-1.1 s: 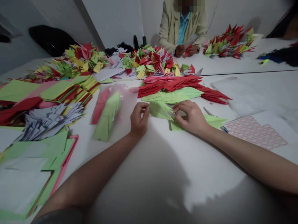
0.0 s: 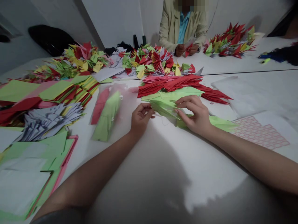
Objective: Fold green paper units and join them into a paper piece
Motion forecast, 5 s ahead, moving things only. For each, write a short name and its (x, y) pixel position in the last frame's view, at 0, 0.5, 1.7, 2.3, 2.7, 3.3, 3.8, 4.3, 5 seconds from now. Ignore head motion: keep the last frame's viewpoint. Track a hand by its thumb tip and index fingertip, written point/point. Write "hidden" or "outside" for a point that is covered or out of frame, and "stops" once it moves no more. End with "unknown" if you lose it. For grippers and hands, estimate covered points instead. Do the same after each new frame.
folded green paper piece: (164, 110) (166, 115) (168, 119) (166, 120) (164, 118) (164, 120) (162, 116) stops
left hand: (155, 111)/(152, 108) (153, 119)/(159, 111) (160, 120)/(161, 119) (163, 122)/(163, 120) (158, 117)/(158, 116) (162, 122)/(162, 118) (159, 115)/(159, 115) (161, 116)/(161, 116) (165, 122)/(164, 113)
right hand: (177, 112)/(176, 111) (176, 117)/(174, 114) (175, 118)/(174, 117) (173, 121)/(170, 120) (177, 115)/(174, 114) (177, 116)/(173, 115) (172, 121)/(170, 113) (169, 123)/(168, 116) (174, 118)/(172, 117)

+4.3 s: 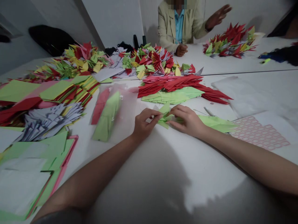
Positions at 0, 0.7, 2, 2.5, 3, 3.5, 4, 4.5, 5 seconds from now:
folded green paper piece: (163, 116) (163, 117) (163, 124) (166, 125) (168, 126) (168, 127) (164, 122) (163, 123) (163, 118)
left hand: (161, 116)/(161, 116) (166, 122)/(165, 113) (163, 120)/(162, 125) (164, 121)/(154, 128) (165, 122)/(155, 129) (165, 123)/(154, 128) (161, 117)/(156, 124) (163, 119)/(157, 126) (165, 120)/(162, 117)
right hand: (169, 123)/(168, 116) (174, 118)/(172, 117) (170, 122)/(174, 124) unknown

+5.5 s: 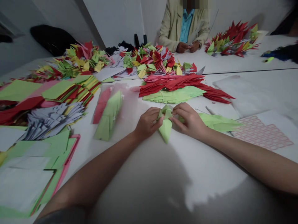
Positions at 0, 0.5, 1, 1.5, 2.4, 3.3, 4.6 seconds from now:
folded green paper piece: (166, 121) (163, 119) (161, 116) (163, 121) (166, 112) (168, 116) (170, 114)
left hand: (164, 119)/(166, 119) (164, 119)/(160, 119) (162, 117)/(158, 119) (166, 122)/(167, 120) (161, 122)/(165, 113) (158, 120)/(168, 115) (165, 124)/(163, 106)
right hand: (172, 120)/(172, 118) (173, 120)/(171, 114) (172, 119)/(169, 116) (172, 123)/(169, 123) (174, 114)/(171, 113) (171, 120)/(169, 123) (170, 119)/(171, 121)

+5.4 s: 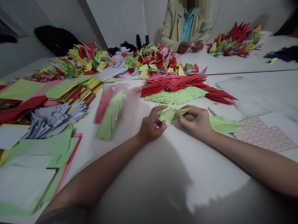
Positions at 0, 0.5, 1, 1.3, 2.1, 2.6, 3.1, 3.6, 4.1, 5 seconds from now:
folded green paper piece: (169, 114) (167, 113) (166, 111) (165, 113) (165, 112) (171, 116) (176, 122) (174, 117) stops
left hand: (165, 122)/(165, 107) (165, 121)/(165, 107) (165, 121)/(159, 126) (167, 123)/(161, 128) (166, 121)/(159, 125) (171, 125)/(163, 125) (171, 126)/(166, 126) (168, 123)/(164, 124) (167, 124)/(170, 119) (163, 122)/(165, 120)
right hand: (178, 115)/(179, 117) (177, 121)/(173, 119) (178, 119)/(175, 118) (176, 122)/(173, 120) (181, 114)/(177, 112) (178, 121)/(175, 120) (179, 123)/(177, 121) (192, 112)/(187, 108) (180, 119)/(178, 116) (189, 115)/(186, 113)

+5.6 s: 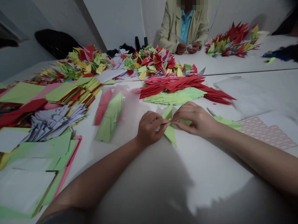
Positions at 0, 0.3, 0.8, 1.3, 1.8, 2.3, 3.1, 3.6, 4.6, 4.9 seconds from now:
right hand: (176, 124)/(174, 123) (180, 119)/(177, 118) (176, 120)/(178, 119) (175, 125)/(172, 122) (175, 127)/(174, 124) (175, 125)/(173, 123) (175, 122)/(175, 119) (173, 126)/(174, 124) (174, 122)/(176, 121) (173, 126)/(175, 125)

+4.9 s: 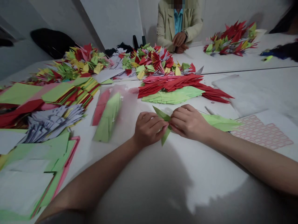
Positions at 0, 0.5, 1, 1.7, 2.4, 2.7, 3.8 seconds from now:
folded green paper piece: (165, 123) (168, 119) (171, 115) (165, 121) (163, 124) stops
left hand: (165, 125)/(167, 125) (161, 120)/(161, 120) (158, 118)/(158, 117) (163, 122)/(163, 120) (164, 124)/(165, 123) stops
right hand: (171, 125)/(173, 124) (174, 120)/(175, 120) (177, 116)/(177, 115) (173, 121)/(170, 117) (173, 125)/(170, 123) stops

